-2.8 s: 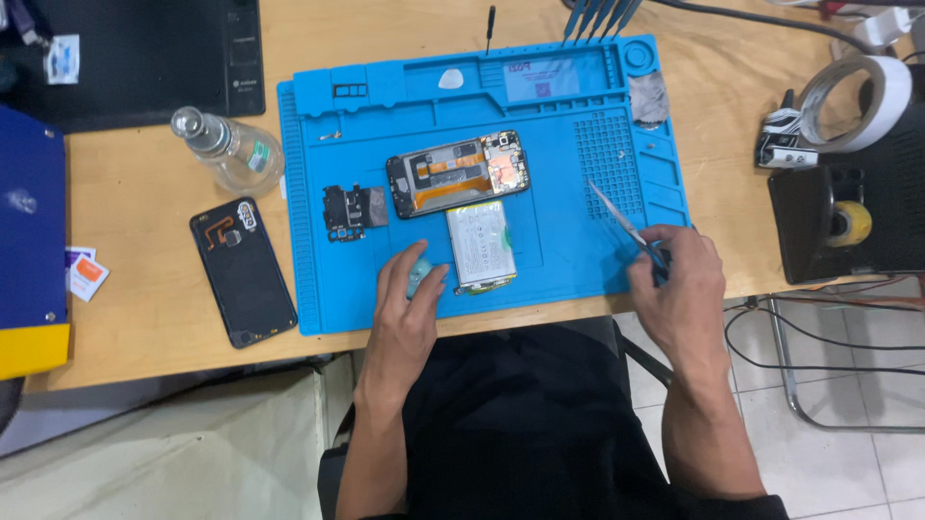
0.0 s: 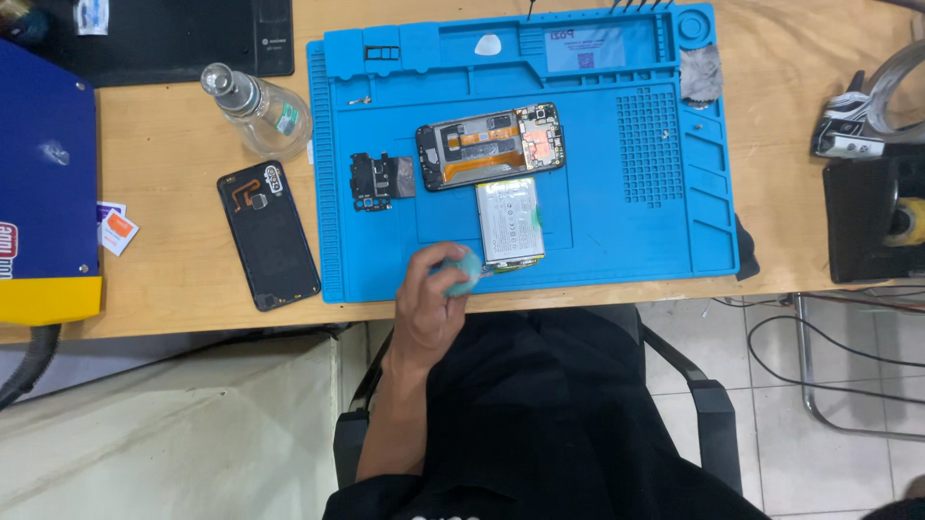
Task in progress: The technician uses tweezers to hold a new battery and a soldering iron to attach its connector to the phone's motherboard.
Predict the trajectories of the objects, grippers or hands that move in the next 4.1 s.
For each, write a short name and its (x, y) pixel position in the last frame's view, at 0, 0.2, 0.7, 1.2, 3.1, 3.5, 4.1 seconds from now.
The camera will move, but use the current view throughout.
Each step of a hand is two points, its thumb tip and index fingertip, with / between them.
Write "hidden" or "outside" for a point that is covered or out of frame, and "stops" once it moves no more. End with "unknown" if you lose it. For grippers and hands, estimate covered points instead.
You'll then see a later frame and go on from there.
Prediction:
teal desoldering wick spool: (461, 272) (507, 294) (545, 329) (548, 339) (778, 228) (798, 233) (795, 235)
black soldering iron: hidden hidden (651, 328) (635, 333) hidden outside outside
left hand: (472, 282)/(469, 286) (519, 305)/(515, 313) (564, 329)/(580, 344) (565, 352)/(589, 353) (793, 272)/(804, 236) (801, 269)/(820, 232) (800, 269)/(811, 229)
right hand: outside/(924, 379) (882, 398)/(875, 375) (588, 338)/(629, 342) (577, 342)/(612, 350) unknown

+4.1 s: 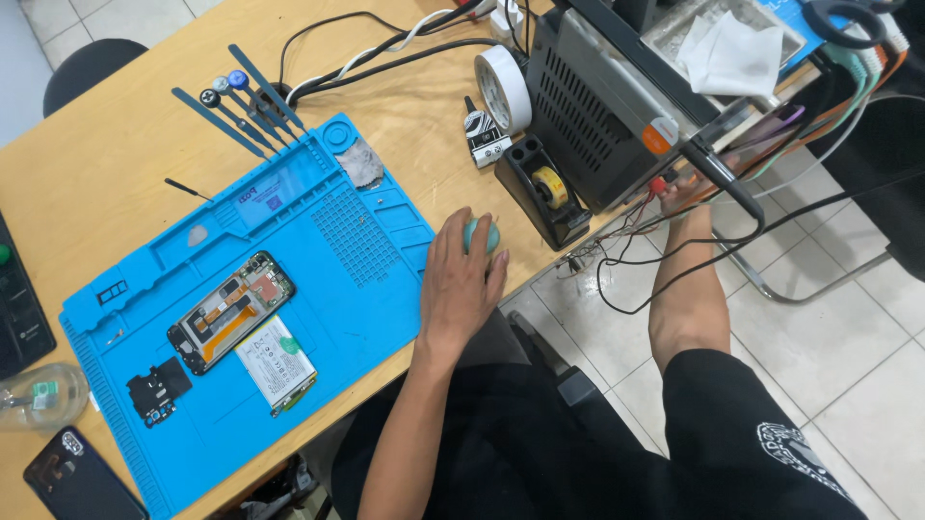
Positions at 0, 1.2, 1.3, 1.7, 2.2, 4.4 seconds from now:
white plastic drawer: (752, 144) (825, 148) (823, 145) (825, 143) (825, 143) (798, 174)
right hand: (707, 157)/(702, 156) (808, 200)/(753, 207) (808, 199)/(766, 203) (821, 198)/(834, 204) (796, 211)/(815, 196) (848, 196)/(846, 189)

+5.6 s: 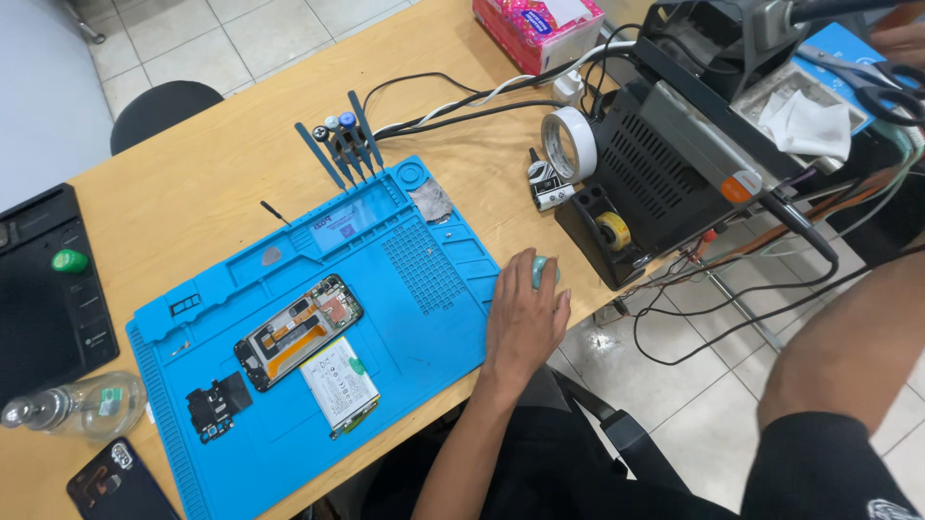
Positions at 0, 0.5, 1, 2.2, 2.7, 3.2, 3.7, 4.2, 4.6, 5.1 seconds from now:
amber flux syringe: hidden hidden hidden (240, 467) (270, 448) (271, 462) (234, 482) (268, 449) (278, 446) (285, 444)
long blue pry tool: (366, 129) (366, 129) (366, 129) (366, 129) (366, 129) (366, 129) (366, 129) (366, 129) (366, 129) (366, 157)
left hand: (570, 299)/(556, 269) (574, 300)/(560, 269) (554, 383)/(521, 349) (271, 462)/(258, 455) (302, 468)/(248, 474) (309, 484)/(287, 463) (209, 508)/(241, 468) (246, 467)/(281, 442) (254, 463)/(293, 439) (268, 460)/(299, 435)

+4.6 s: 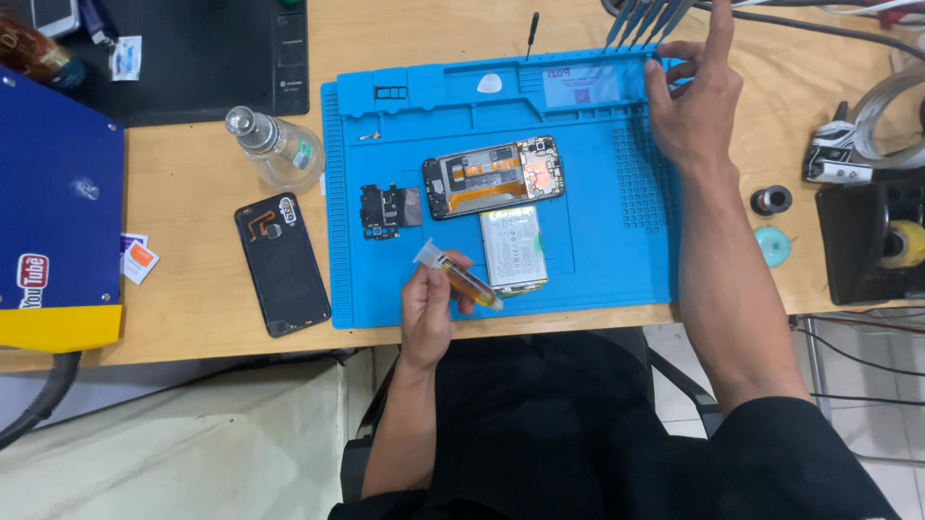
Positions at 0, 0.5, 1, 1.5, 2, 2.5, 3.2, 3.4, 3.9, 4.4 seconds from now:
amber flux syringe: (460, 276) (464, 277) (469, 278) (455, 280) (597, 315) (608, 308) (593, 286) stops
long blue pry tool: (675, 20) (673, 14) (709, 115) (753, 237) (717, 330) (706, 330) (714, 307) (708, 301) stops
left hand: (440, 280)/(469, 276) (451, 283)/(474, 276) (457, 288)/(478, 276) (462, 299)/(470, 280) (581, 317)/(583, 301) (589, 311)/(598, 296) (580, 298)/(606, 280) stops
right hand: (654, 68)/(722, 3) (681, 22)/outside (718, 8)/outside (726, 255)/(723, 208) (707, 331)/(713, 320) (708, 333)/(743, 332) (714, 309)/(741, 306) (712, 303)/(739, 303) (701, 298)/(736, 300) (703, 300)/(737, 300)

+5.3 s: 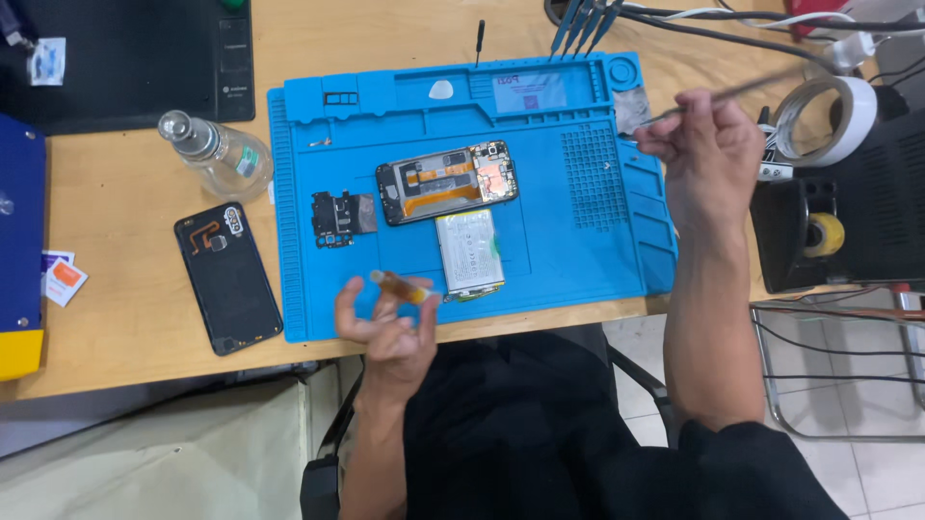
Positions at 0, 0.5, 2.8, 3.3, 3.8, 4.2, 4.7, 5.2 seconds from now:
teal desoldering wick spool: (707, 242) (707, 242) (707, 242) (707, 242) (717, 242) (640, 328) (497, 363) (484, 358)
black soldering iron: hidden hidden hidden hidden hidden (761, 397) (590, 362) (580, 355)
amber flux syringe: (403, 287) (377, 284) (710, 129) stops
long blue pry tool: (723, 95) outside (643, 46) (643, 46) (643, 46) (643, 46) hidden hidden
left hand: (439, 303)/(415, 332) (409, 298)/(368, 332) (439, 312)/(419, 309) (480, 311)/(462, 304) (725, 278)/(727, 248) (651, 365)/(659, 323) (516, 379)/(516, 356) (490, 361)/(503, 351)
right hand: (697, 104)/(677, 106) (623, 22)/(620, 32) unknown

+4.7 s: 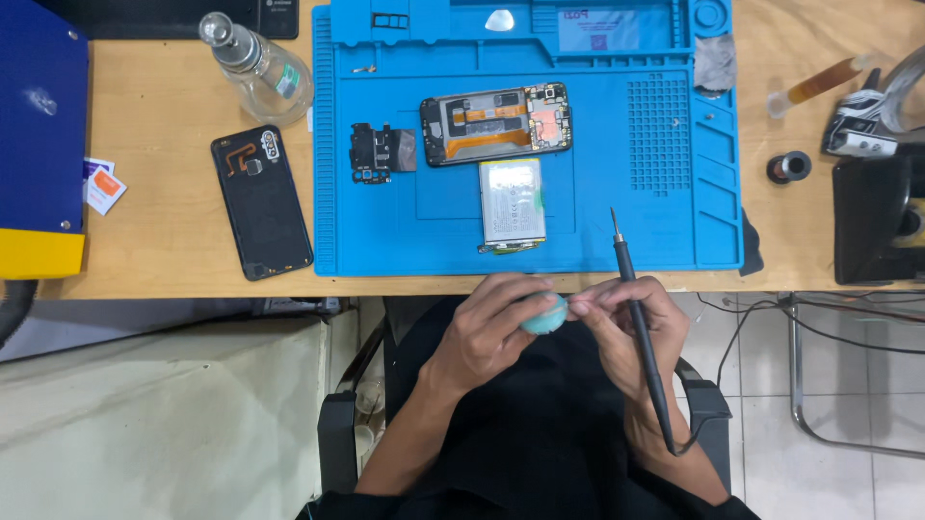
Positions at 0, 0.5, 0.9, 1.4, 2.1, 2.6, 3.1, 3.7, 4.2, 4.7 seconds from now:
teal desoldering wick spool: (543, 313) (530, 304) (466, 260) (499, 248) (508, 249) (513, 247) (506, 243) (516, 243) (511, 242) (507, 242)
black soldering iron: (640, 326) (630, 317) (650, 304) (636, 320) (626, 304) (628, 303) (624, 302) (633, 300) (628, 304) (626, 301)
left hand: (560, 333)/(564, 309) (534, 311)/(551, 301) (464, 272)/(470, 260) (500, 269)/(516, 261) (510, 267)/(529, 260) (516, 268)/(531, 261) (516, 270)/(530, 261) (514, 270)/(533, 262) (512, 267)/(531, 260) (514, 278)/(526, 263)
right hand: (573, 309)/(604, 310) (565, 303)/(590, 304) (640, 300)/(612, 257) (581, 285)/(593, 292) (566, 264)/(575, 280) stops

